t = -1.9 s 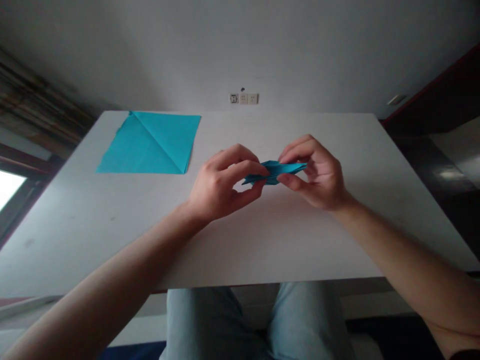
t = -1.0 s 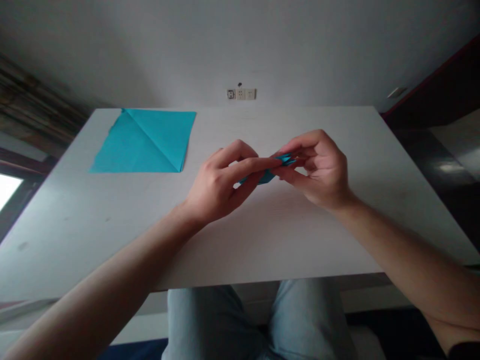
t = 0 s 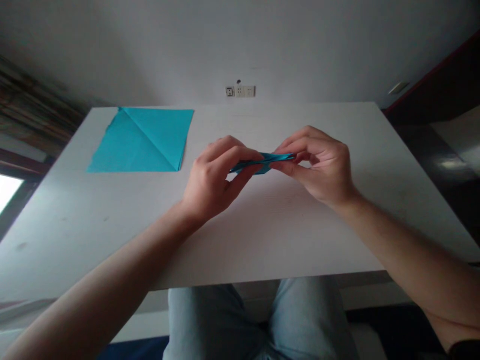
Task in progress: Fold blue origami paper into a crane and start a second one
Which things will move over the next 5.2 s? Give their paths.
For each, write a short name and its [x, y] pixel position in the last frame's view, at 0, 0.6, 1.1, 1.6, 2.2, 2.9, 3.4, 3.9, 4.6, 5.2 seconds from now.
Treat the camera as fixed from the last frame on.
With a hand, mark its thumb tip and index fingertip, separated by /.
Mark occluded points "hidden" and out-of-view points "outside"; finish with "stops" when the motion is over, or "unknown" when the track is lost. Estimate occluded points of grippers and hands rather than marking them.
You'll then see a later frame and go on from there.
folded blue origami crane: [264, 163] [264, 164] [261, 163] [262, 164] [262, 164] [267, 165] [267, 173] [268, 175] [266, 180] [267, 183]
left hand: [262, 169]/[261, 162] [258, 163]/[261, 163] [260, 164]/[249, 160] [267, 183]/[255, 167] [260, 168]/[254, 166] [268, 177]/[267, 164] [266, 176]/[272, 170] [274, 186]/[263, 176] [275, 182]/[261, 178] [268, 176]/[265, 175]
right hand: [264, 171]/[271, 161] [281, 161]/[281, 151] [281, 165]/[286, 156] [277, 172]/[287, 160] [275, 180]/[283, 159] [273, 170]/[281, 162] [277, 172]/[278, 167] [279, 174]/[279, 171] [268, 179]/[271, 171] [270, 177]/[272, 171]

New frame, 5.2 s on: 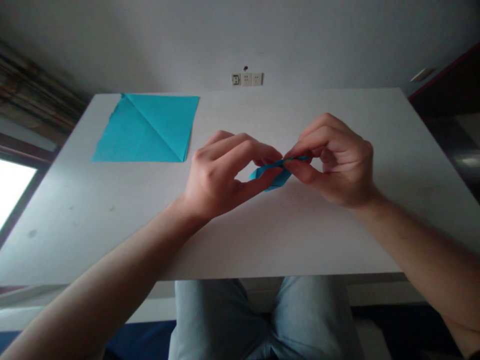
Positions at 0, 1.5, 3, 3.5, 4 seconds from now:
folded blue origami crane: [279, 175] [291, 165] [277, 155] [279, 160] [280, 161]
left hand: [281, 168]/[278, 166] [290, 192]/[275, 163] [284, 185]/[258, 165] [288, 178]/[271, 136] [283, 162]/[277, 145]
right hand: [282, 170]/[285, 163] [309, 147]/[313, 141] [278, 174]/[286, 161] [276, 171]/[285, 166] [281, 165]/[286, 160]

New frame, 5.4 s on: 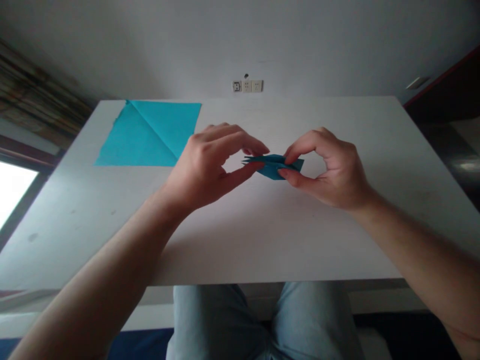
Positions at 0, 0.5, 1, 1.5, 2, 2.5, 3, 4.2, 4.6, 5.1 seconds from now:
folded blue origami crane: [275, 166] [273, 174] [278, 157] [277, 169] [274, 169] [278, 164] [278, 164] [272, 155] [274, 155] [277, 153]
left hand: [264, 164]/[265, 156] [273, 168]/[273, 165] [268, 156]/[271, 154] [277, 170]/[273, 169] [271, 166]/[275, 165] [276, 165]/[269, 160] [268, 161]/[266, 160] [285, 164]/[259, 148] [286, 176]/[260, 142] [283, 170]/[260, 156]
right hand: [279, 173]/[284, 169] [278, 175]/[283, 171] [288, 173]/[294, 156] [279, 179]/[283, 164] [278, 169]/[279, 148] [284, 163]/[289, 154] [284, 165]/[290, 157] [272, 175]/[287, 171] [274, 169]/[285, 167] [277, 175]/[294, 147]

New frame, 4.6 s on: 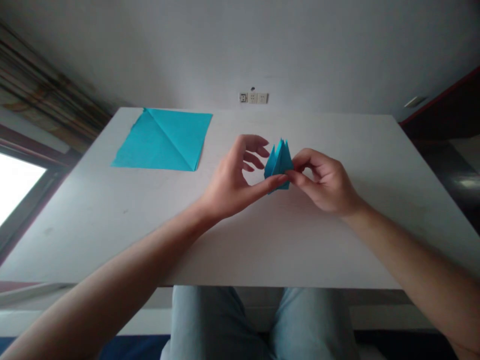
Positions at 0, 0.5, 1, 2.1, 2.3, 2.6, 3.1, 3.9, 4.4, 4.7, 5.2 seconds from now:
folded blue origami crane: [279, 165] [282, 163] [282, 161] [287, 157] [292, 155] [293, 168] [291, 160] [291, 166] [290, 166] [289, 162] [284, 163]
left hand: [289, 185]/[266, 152] [287, 179]/[266, 165] [285, 170]/[264, 154] [297, 192]/[280, 170] [297, 186]/[280, 173] [298, 183]/[276, 179] [287, 166]/[274, 169] [296, 179]/[278, 172] [294, 176]/[275, 173] [287, 164]/[276, 167] [298, 178]/[261, 150]
right hand: [279, 177]/[289, 177] [281, 183]/[298, 159] [280, 187]/[295, 163] [284, 182]/[293, 172] [284, 187]/[289, 171] [285, 189]/[290, 180] [287, 187]/[295, 175] [301, 180]/[299, 180] [295, 185]/[301, 182] [295, 172]/[298, 174] [280, 185]/[297, 158]

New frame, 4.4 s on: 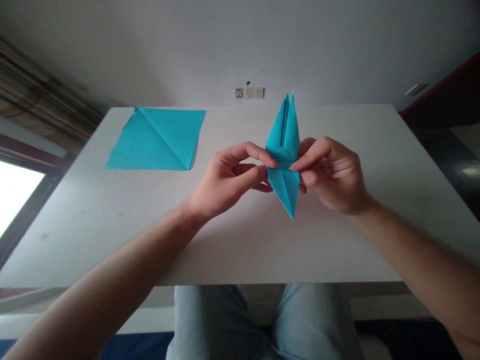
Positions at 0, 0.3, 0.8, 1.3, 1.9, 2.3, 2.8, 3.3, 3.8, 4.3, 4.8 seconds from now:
left hand: [288, 171]/[269, 169] [281, 160]/[271, 163] [293, 173]/[254, 146] [294, 176]/[263, 154] [293, 188]/[267, 157] [297, 193]/[259, 169] [295, 198]/[284, 176] [285, 176]/[264, 150] [281, 176]/[260, 144] [290, 170]/[269, 166] [286, 168]/[273, 169]
right hand: [289, 181]/[296, 177] [289, 167]/[293, 169] [276, 181]/[292, 153] [273, 175]/[292, 174] [275, 184]/[294, 180] [293, 201]/[293, 178] [275, 184]/[288, 170] [278, 174]/[289, 148] [274, 184]/[283, 164] [283, 180]/[282, 165] [289, 168]/[290, 166]

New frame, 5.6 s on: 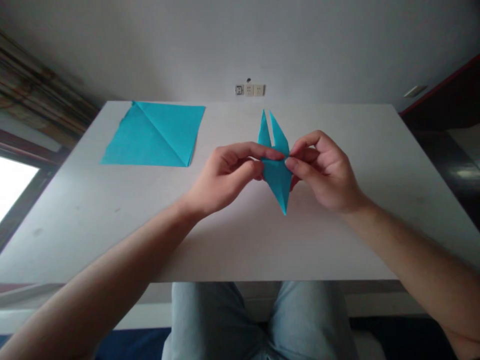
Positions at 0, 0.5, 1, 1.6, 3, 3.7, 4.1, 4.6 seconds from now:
left hand: [277, 164]/[277, 160] [288, 164]/[277, 168] [287, 163]/[275, 161] [283, 159]/[275, 164] [293, 179]/[266, 175] [287, 171]/[255, 178] [283, 172]/[251, 179] [288, 177]/[260, 176]
right hand: [281, 169]/[294, 156] [281, 173]/[290, 159] [297, 161]/[298, 159] [289, 159]/[292, 165] [275, 177]/[279, 172] [271, 177]/[283, 177] [272, 176]/[281, 177] [270, 178]/[277, 177]

